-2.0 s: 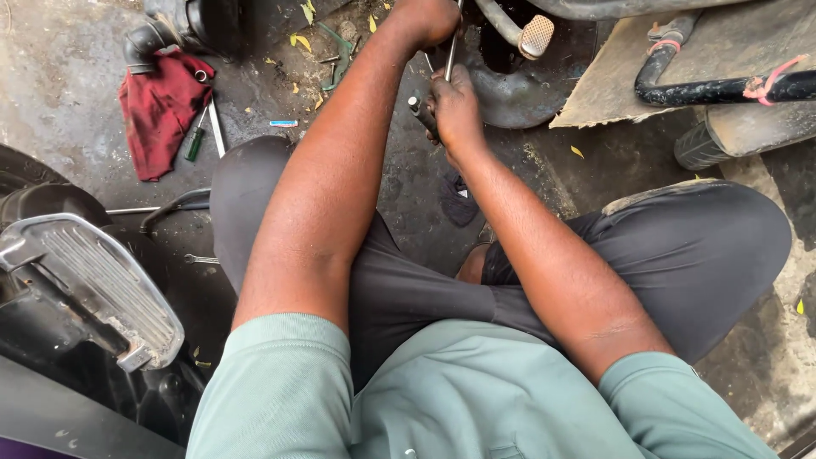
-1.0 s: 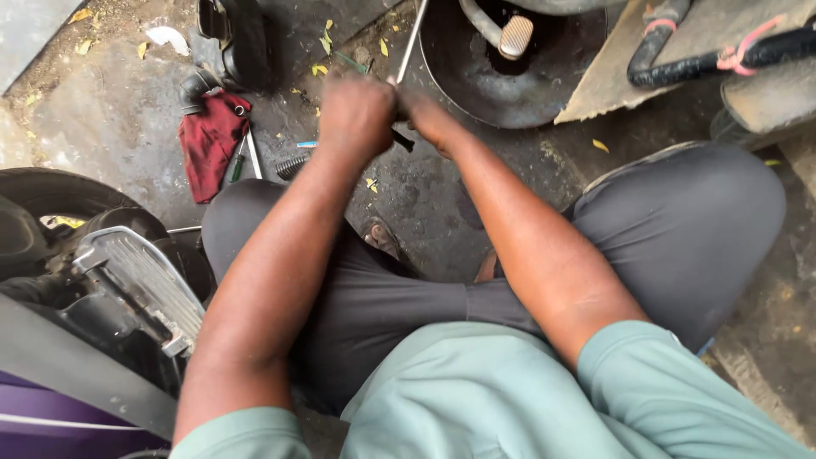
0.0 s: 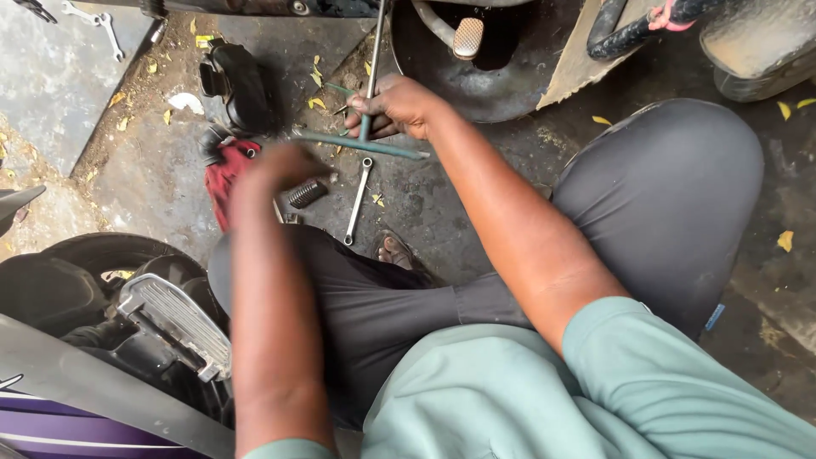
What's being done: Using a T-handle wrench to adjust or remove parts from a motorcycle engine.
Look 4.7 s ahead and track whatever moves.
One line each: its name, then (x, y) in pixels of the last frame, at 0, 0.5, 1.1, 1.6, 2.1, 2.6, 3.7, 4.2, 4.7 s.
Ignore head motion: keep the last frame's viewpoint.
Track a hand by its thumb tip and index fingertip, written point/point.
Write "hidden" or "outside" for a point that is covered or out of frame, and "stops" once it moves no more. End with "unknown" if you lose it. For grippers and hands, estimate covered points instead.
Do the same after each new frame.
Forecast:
T-handle wrench with green grip: (371, 89) (371, 88) (368, 90) (367, 92) (373, 87) (362, 93) (370, 91) (384, 100) (400, 93)
left hand: (328, 173)/(311, 168) (269, 91)/(268, 93) (254, 84)/(257, 87) (238, 78)/(242, 79) (235, 73)/(237, 75) (233, 72)/(236, 74) (243, 74)/(246, 73) unknown
right hand: (352, 99)/(349, 103) (352, 108)/(359, 107) (353, 105)/(351, 98) (355, 109)/(356, 105) (351, 104)/(355, 107) (355, 110)/(349, 97) (350, 105)/(357, 102) (367, 111)/(369, 108) (391, 101)/(384, 103)

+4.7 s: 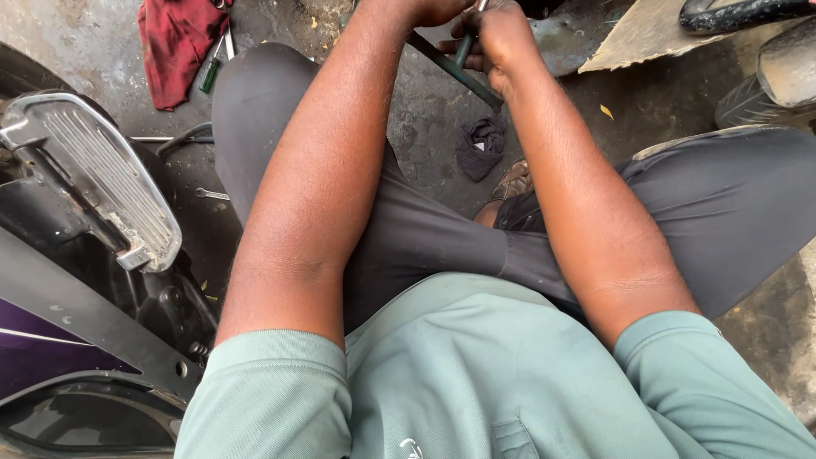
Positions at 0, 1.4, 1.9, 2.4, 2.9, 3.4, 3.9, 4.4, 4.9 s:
T-handle wrench with green grip: (478, 11) outside outside (466, 7) (476, 12) (465, 10) (473, 6) (467, 8) (467, 11)
left hand: (469, 15)/(460, 16) (469, 67)/(429, 96) outside outside outside outside stops
right hand: (471, 15)/(461, 14) outside (460, 11)/outside (452, 18)/(449, 13) (449, 21)/(449, 25) (452, 20)/(446, 4) (445, 13)/(447, 20) (454, 18)/(449, 4) (447, 21)/(442, 22)

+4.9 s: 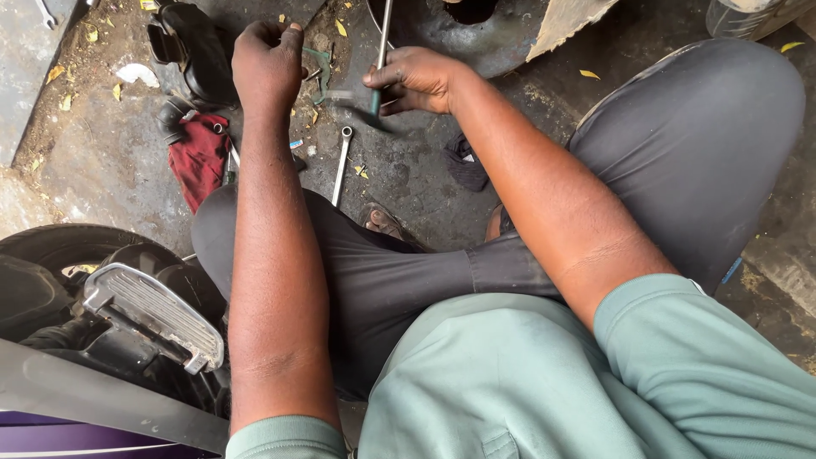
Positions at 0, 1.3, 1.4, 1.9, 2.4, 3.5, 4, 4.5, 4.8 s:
T-handle wrench with green grip: (381, 64) (429, 134) (432, 143) (426, 140) (427, 137) (402, 112) (421, 62) (421, 55) (423, 49)
left hand: (294, 25)/(289, 39) outside outside outside outside (375, 19)/(373, 20) (420, 52)/(425, 23) stops
right hand: (368, 82)/(367, 82) (427, 155)/(438, 153) (433, 163)/(444, 162) (431, 161)/(441, 155) (432, 157)/(445, 154) (392, 133)/(399, 135) (410, 80)/(406, 75) (411, 68)/(402, 64) (416, 64)/(403, 57)

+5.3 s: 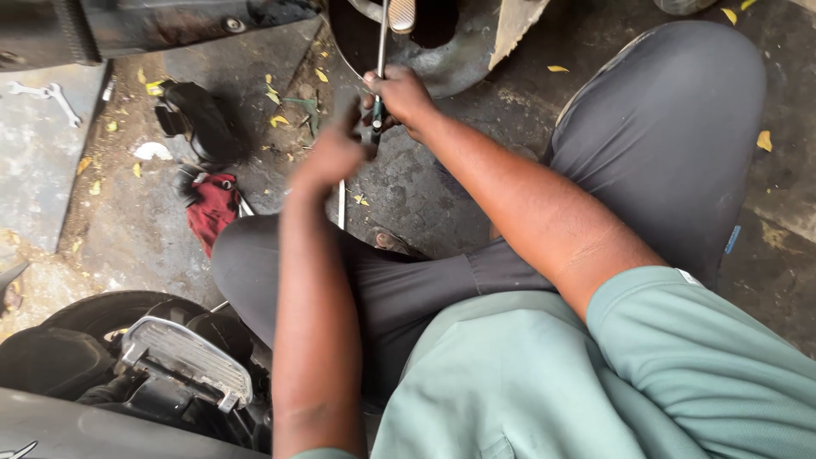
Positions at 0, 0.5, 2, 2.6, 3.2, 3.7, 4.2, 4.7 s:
T-handle wrench with green grip: (380, 74) (387, 81) (403, 87) (371, 74) (374, 75) stops
left hand: (374, 149)/(357, 93) (370, 101)/(368, 95) (386, 107)/(376, 105) (293, 136)/(282, 112) (279, 72)/(280, 79) (267, 64)/(269, 74) (258, 60)/(264, 66) (259, 55)/(263, 61)
right hand: (367, 75)/(365, 86) (374, 113)/(367, 130) (397, 77)/(406, 90) (363, 114)/(359, 109) (355, 106)/(360, 110) (359, 92)/(357, 101) (367, 103)/(357, 97) (361, 102)/(371, 105)

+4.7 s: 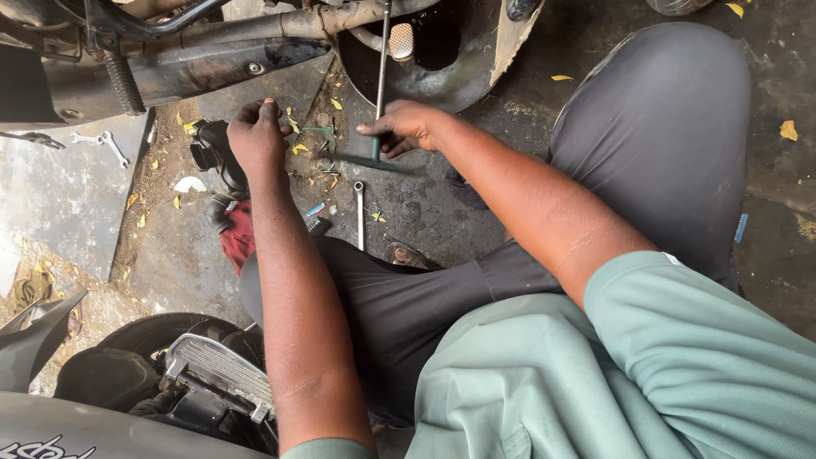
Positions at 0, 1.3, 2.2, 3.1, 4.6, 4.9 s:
T-handle wrench with green grip: (380, 108) (374, 115) (379, 112) (372, 127) (405, 171) (409, 131)
left hand: (270, 100)/(274, 104) (272, 99)/(277, 105) (272, 90)/(276, 94) (311, 62)/(314, 63) (299, 120)/(309, 129) (331, 93)/(330, 115)
right hand: (365, 131)/(376, 132) (370, 135)/(362, 128) (361, 132)/(370, 137) (366, 145)/(359, 140) (418, 178)/(434, 184) (427, 148)/(441, 158)

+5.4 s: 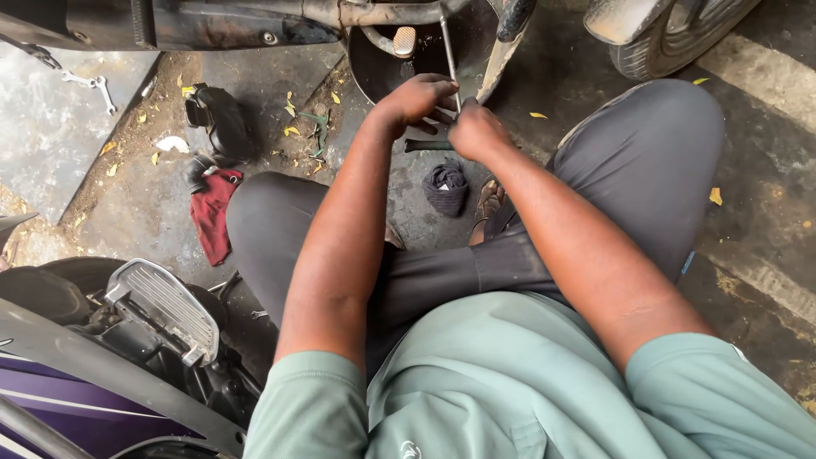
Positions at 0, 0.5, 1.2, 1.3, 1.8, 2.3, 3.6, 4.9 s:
T-handle wrench with green grip: (458, 97) (456, 95) (438, 101) (439, 102) (442, 116) (444, 107) (426, 120) (427, 121)
left hand: (453, 85)/(459, 90) (446, 84)/(452, 74) (415, 147)/(416, 141) (415, 153)/(416, 146) (463, 164)/(456, 184) (393, 120)/(393, 119) (424, 103)/(434, 91) (424, 103)/(431, 85)
right hand: (460, 125)/(468, 112) (455, 117)/(466, 100) (441, 134)/(458, 168) (445, 146)/(463, 168) (453, 100)/(455, 112) (433, 131)/(444, 132) (410, 137)/(411, 142) (414, 137)/(416, 141)

